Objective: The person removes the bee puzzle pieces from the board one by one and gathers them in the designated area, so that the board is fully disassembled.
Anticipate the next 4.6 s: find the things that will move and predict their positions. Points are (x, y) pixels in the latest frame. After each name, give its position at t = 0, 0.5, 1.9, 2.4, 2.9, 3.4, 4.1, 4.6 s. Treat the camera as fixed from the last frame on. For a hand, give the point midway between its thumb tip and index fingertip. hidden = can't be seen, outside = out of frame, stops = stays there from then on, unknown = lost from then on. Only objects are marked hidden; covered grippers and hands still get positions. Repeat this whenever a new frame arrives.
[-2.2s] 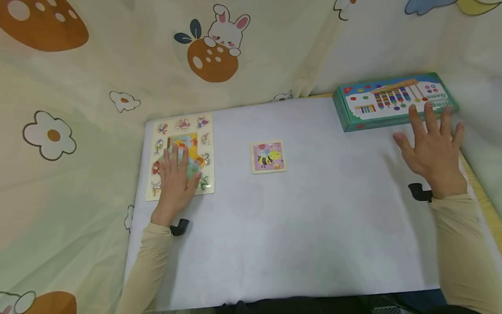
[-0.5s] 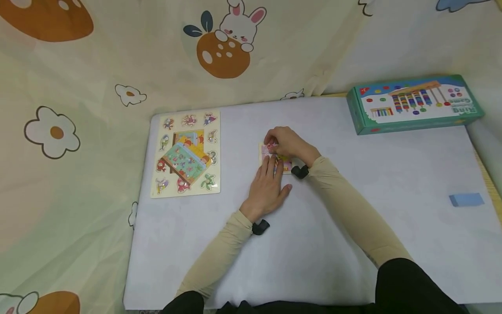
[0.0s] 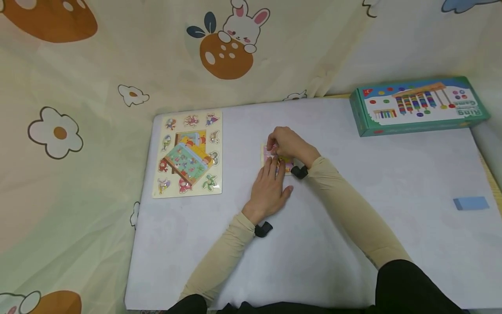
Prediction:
pink corner puzzle piece: (268, 152) (268, 152) (268, 152) (268, 152) (268, 152) (269, 151) (272, 150) (273, 141)

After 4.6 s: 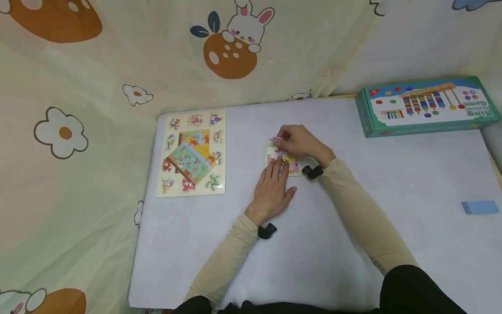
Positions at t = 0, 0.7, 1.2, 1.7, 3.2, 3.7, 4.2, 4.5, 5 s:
pink corner puzzle piece: (277, 141) (289, 130) (304, 127) (315, 125) (312, 128) stops
pink edge puzzle piece: (282, 153) (282, 153) (282, 153) (282, 153) (281, 151) (281, 151) (281, 150) (282, 148) (286, 141)
right hand: (278, 143) (291, 133) (305, 126) (319, 123) (288, 147) (286, 151) (286, 150) (286, 148) (292, 138)

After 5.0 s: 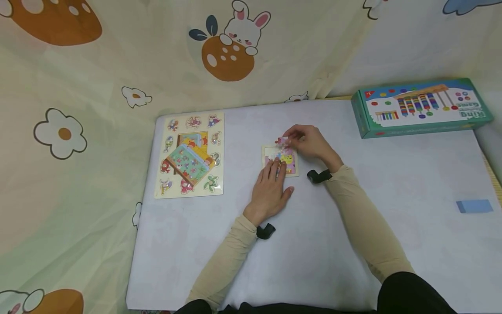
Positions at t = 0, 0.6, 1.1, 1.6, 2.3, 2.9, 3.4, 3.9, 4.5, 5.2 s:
pink edge puzzle piece: (283, 142) (302, 131) (317, 124) (324, 126) stops
right hand: (289, 139) (308, 125) (323, 123) (332, 124) (330, 126) (328, 125) (297, 145) (291, 151) stops

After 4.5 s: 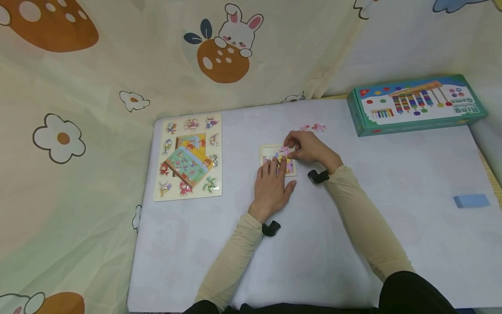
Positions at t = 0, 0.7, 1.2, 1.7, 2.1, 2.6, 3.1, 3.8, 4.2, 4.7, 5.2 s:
pink corner puzzle piece with yellow tab: (287, 152) (287, 149) (308, 131) (329, 124) (334, 126) stops
right hand: (290, 151) (291, 148) (314, 127) (336, 120) (341, 122) (341, 122) (338, 123) (310, 125) (279, 146) (272, 156) (272, 158)

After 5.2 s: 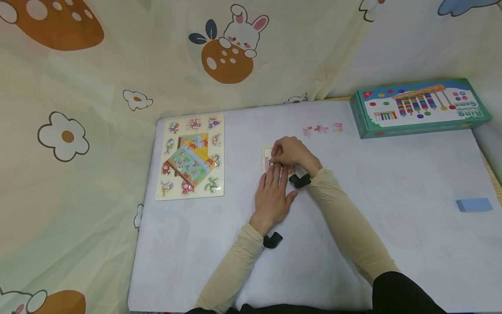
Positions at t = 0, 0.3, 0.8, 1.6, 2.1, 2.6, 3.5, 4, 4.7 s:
bee tail puzzle piece: (269, 161) (270, 161) (272, 158) (295, 146) (309, 145) stops
right hand: (275, 159) (275, 158) (277, 152) (302, 140) (313, 143) (316, 143) (304, 144) (284, 156) (283, 157)

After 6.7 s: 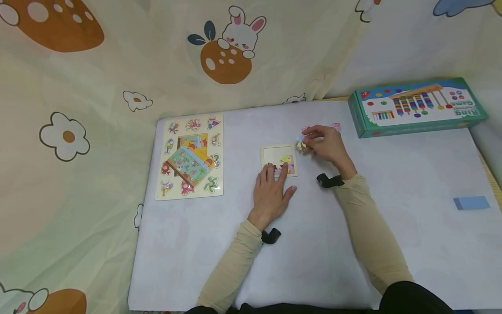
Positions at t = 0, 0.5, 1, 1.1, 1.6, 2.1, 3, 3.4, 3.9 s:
striped bee body puzzle piece: (301, 146) (310, 140) (319, 142) (321, 143) stops
right hand: (306, 137) (316, 134) (327, 137) (328, 138) (329, 141) (330, 143) (294, 157) stops

